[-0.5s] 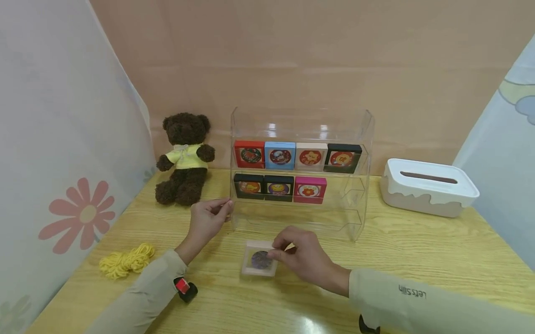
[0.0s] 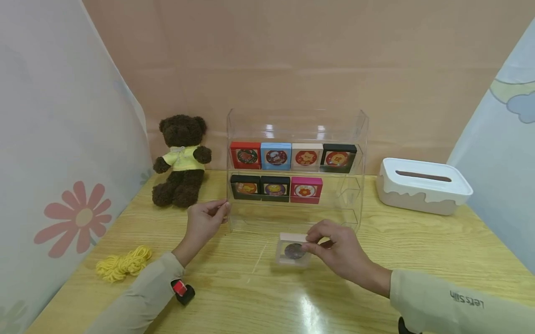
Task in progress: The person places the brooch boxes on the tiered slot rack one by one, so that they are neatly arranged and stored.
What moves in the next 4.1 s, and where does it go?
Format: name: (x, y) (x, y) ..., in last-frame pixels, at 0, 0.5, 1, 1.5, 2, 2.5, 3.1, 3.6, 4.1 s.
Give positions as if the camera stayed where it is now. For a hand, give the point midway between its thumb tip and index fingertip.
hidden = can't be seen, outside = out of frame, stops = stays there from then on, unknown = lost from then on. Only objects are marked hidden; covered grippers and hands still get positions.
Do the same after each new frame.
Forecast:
pale pink box with purple brooch: (293, 250) (322, 228) (337, 204) (347, 181) (349, 170) (343, 174) (338, 183) (336, 190) (335, 191)
right hand: (308, 251) (337, 229) (356, 203) (371, 178) (372, 165) (362, 168) (356, 180) (353, 187) (351, 189)

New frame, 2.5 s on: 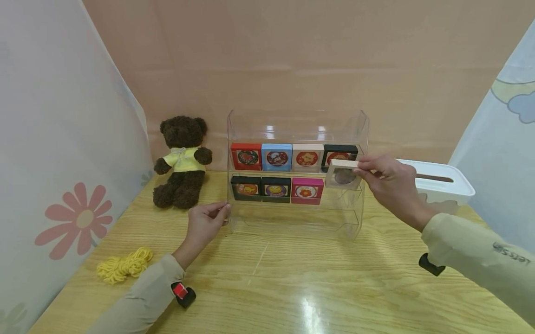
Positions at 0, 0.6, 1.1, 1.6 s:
pale pink box with purple brooch: (344, 174) (339, 184) (337, 191) (336, 192)
right hand: (363, 168) (357, 181) (354, 188) (353, 189)

